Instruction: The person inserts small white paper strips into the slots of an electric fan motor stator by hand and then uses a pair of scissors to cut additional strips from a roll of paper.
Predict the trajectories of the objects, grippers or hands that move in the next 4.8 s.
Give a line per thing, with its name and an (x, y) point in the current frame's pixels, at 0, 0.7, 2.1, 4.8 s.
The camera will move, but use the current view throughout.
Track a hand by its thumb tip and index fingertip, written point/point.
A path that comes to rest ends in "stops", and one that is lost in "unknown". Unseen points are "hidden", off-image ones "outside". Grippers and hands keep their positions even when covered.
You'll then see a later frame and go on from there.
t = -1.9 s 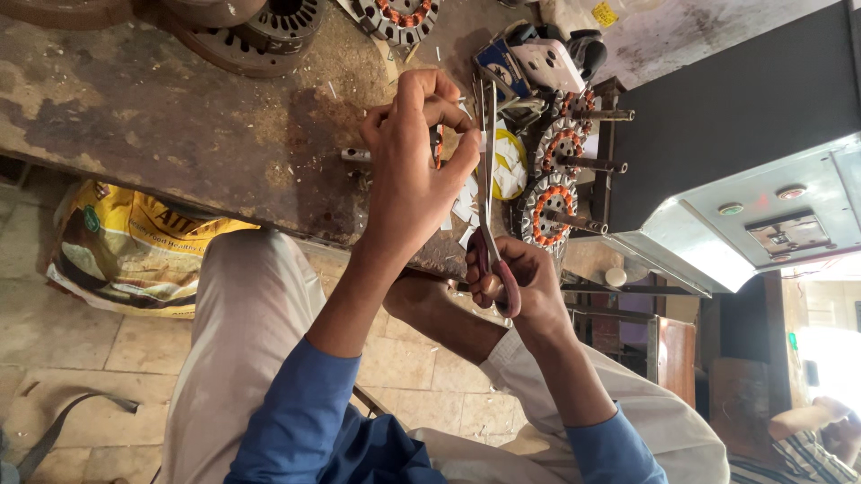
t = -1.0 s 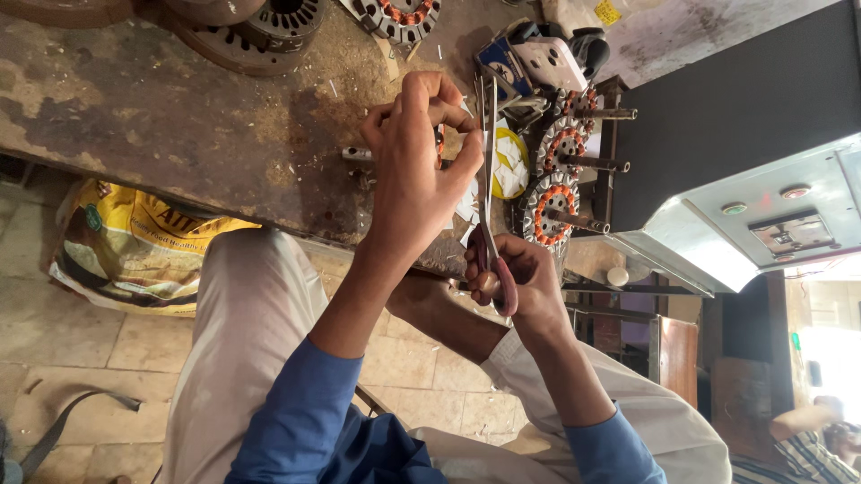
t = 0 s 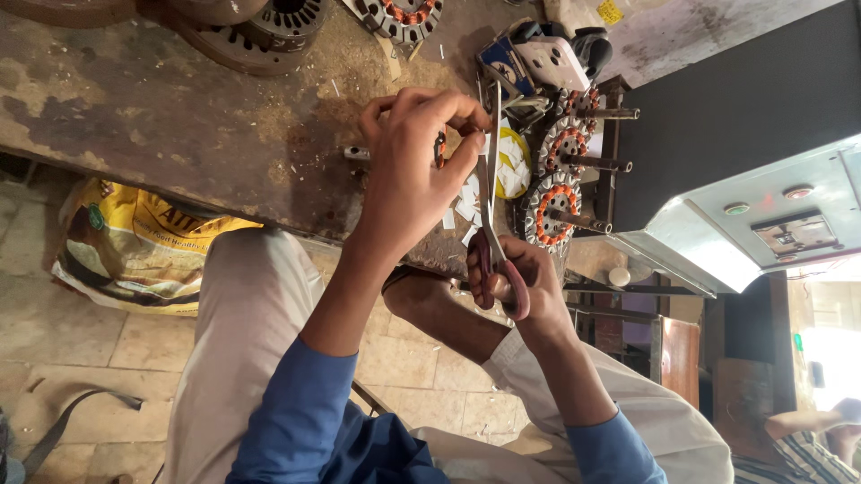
large scissors with maroon handles: (488, 218) (489, 215) (490, 217) (479, 236)

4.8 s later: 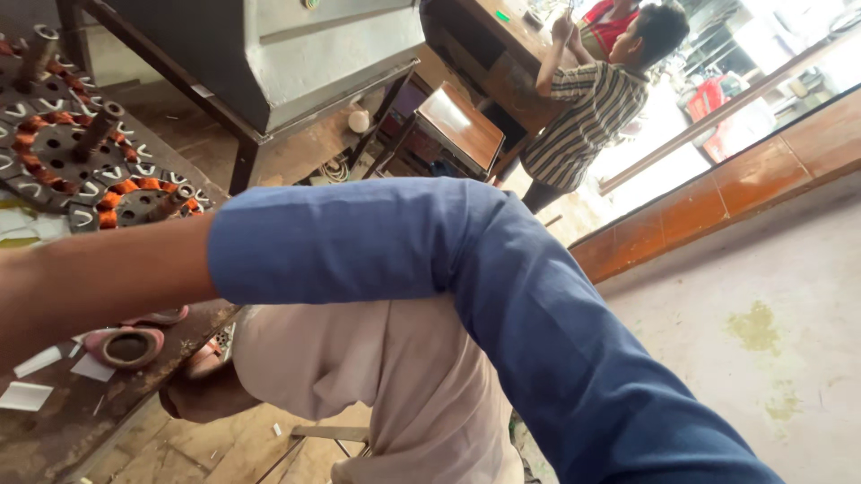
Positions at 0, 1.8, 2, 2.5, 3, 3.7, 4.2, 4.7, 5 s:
fan motor stator with copper windings: hidden hidden hidden (29, 380) outside outside outside outside outside
small white paper strip: hidden hidden hidden (56, 323) outside outside outside outside outside

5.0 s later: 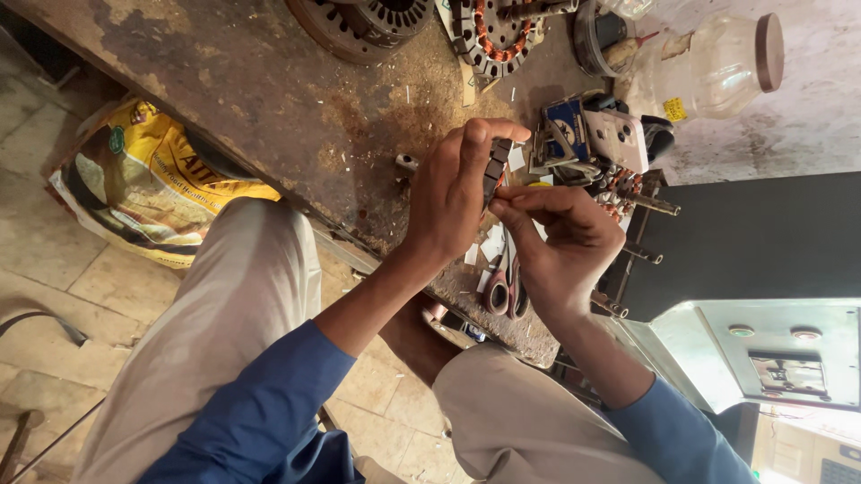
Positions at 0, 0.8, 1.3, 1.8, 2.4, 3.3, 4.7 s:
fan motor stator with copper windings: (492, 172) (493, 192) (515, 204) (524, 207) (530, 211) (517, 198) (525, 195)
small white paper strip: hidden hidden hidden hidden hidden (508, 230) (557, 207)
left hand: (472, 128)/(515, 133) (475, 177)/(509, 112) (499, 237)/(504, 94) (509, 236)/(503, 98) (533, 249)/(510, 114) (513, 163)/(542, 164) (553, 217)/(558, 198)
right hand: (503, 207)/(517, 202) (509, 221)/(526, 217) (525, 231)/(537, 207) (520, 239)/(541, 212) (535, 245)/(567, 175) (503, 245)/(510, 222) (561, 223)/(566, 205)

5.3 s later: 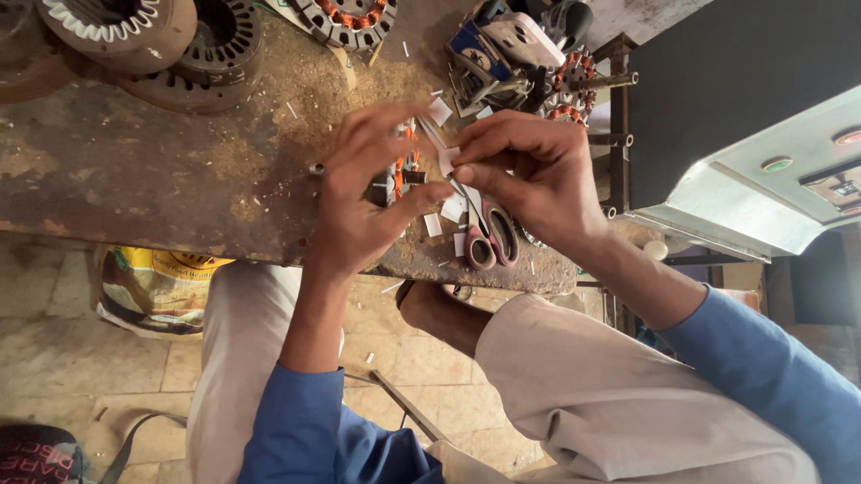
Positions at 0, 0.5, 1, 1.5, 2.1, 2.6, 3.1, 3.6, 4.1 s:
fan motor stator with copper windings: (396, 172) (388, 177) (392, 168) (383, 174) (373, 178) (368, 177) (375, 175) (375, 163) (383, 158)
small white paper strip: (448, 160) (428, 165) (429, 151) (425, 152) (410, 164) (413, 151) (390, 183) (387, 181) hidden
left hand: (452, 193)/(428, 139) (434, 262)/(402, 104) (454, 246)/(400, 107) (443, 228)/(399, 123) (438, 241)/(392, 130) (433, 213)/(390, 123) (432, 260)/(382, 103) (441, 243)/(376, 95) (445, 240)/(383, 95)
right hand: (462, 177)/(460, 164) (438, 174)/(443, 165) (436, 158)/(436, 143) (438, 173)/(437, 149) (422, 176)/(427, 170) (424, 164)/(427, 156) (399, 190)/(397, 178) (395, 191)/(390, 181) (399, 205)/(384, 180)

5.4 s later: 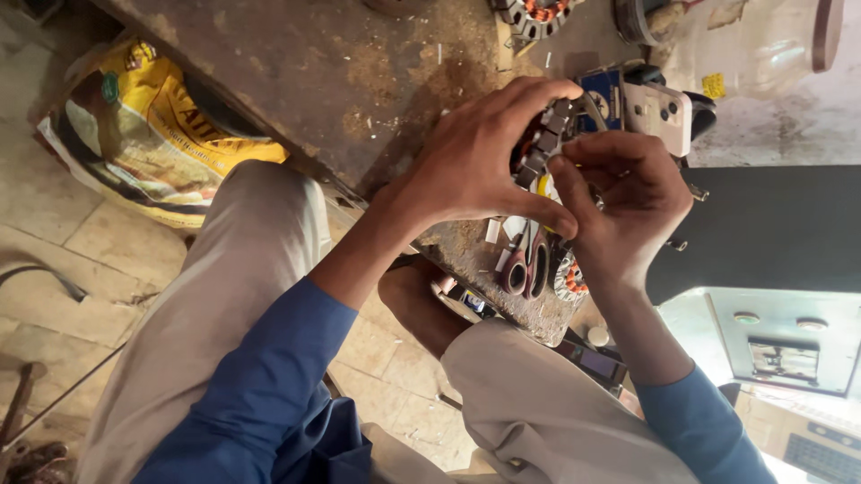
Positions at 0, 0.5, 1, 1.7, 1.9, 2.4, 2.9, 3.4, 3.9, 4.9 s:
fan motor stator with copper windings: (541, 142) (536, 142) (541, 152) (534, 165) (534, 165) (534, 165) (534, 165) (534, 165) (534, 165) (539, 156)
small white paper strip: hidden hidden (562, 159) (598, 167) (593, 179) (589, 178) (599, 166) (593, 175) (590, 179) (578, 171)
left hand: (569, 242)/(571, 89) (564, 242)/(570, 91) (576, 234)/(594, 97) (580, 209)/(591, 180) (582, 206)/(589, 180) (577, 190)/(580, 171) (580, 198)/(596, 169) (581, 201)/(591, 175) (586, 205)/(589, 178) (559, 246)/(607, 108)
right hand: (559, 162)/(586, 146) (549, 165)/(576, 166) (570, 144)/(618, 125) (609, 167)/(642, 140) (611, 167)/(628, 144) (590, 193)/(601, 177) (588, 198)/(605, 182) (587, 195)/(602, 183) (596, 186)/(606, 181) (577, 189)/(588, 181)

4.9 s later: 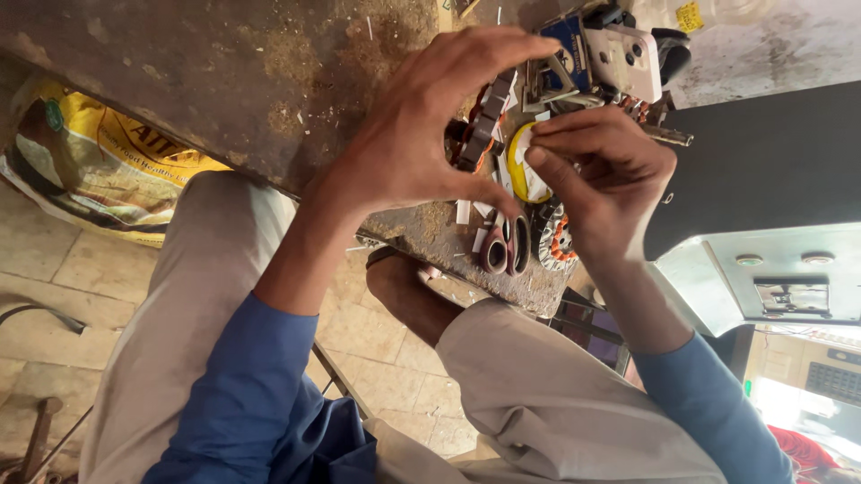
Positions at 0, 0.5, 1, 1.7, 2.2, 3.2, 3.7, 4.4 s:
large scissors with maroon handles: (504, 204) (504, 204) (504, 204) (504, 204) (492, 207) (547, 165) (557, 152) (553, 151)
small white paper strip: (530, 133) (490, 141) (493, 147) (550, 112) (530, 96) (554, 89) (535, 88) (530, 100)
left hand: (518, 219)/(542, 58) (476, 239)/(525, 66) (490, 232)/(518, 60) (533, 168)/(527, 104) (530, 109)/(514, 108) (545, 86)/(545, 76) (520, 80)/(525, 66) (526, 78)/(530, 71)
right hand: (532, 153)/(542, 142) (492, 160)/(497, 149) (492, 162)/(501, 154) (547, 133)/(557, 127) (503, 250)/(515, 224) (519, 243)/(536, 204) (530, 220)/(582, 181) (526, 216)/(573, 185)

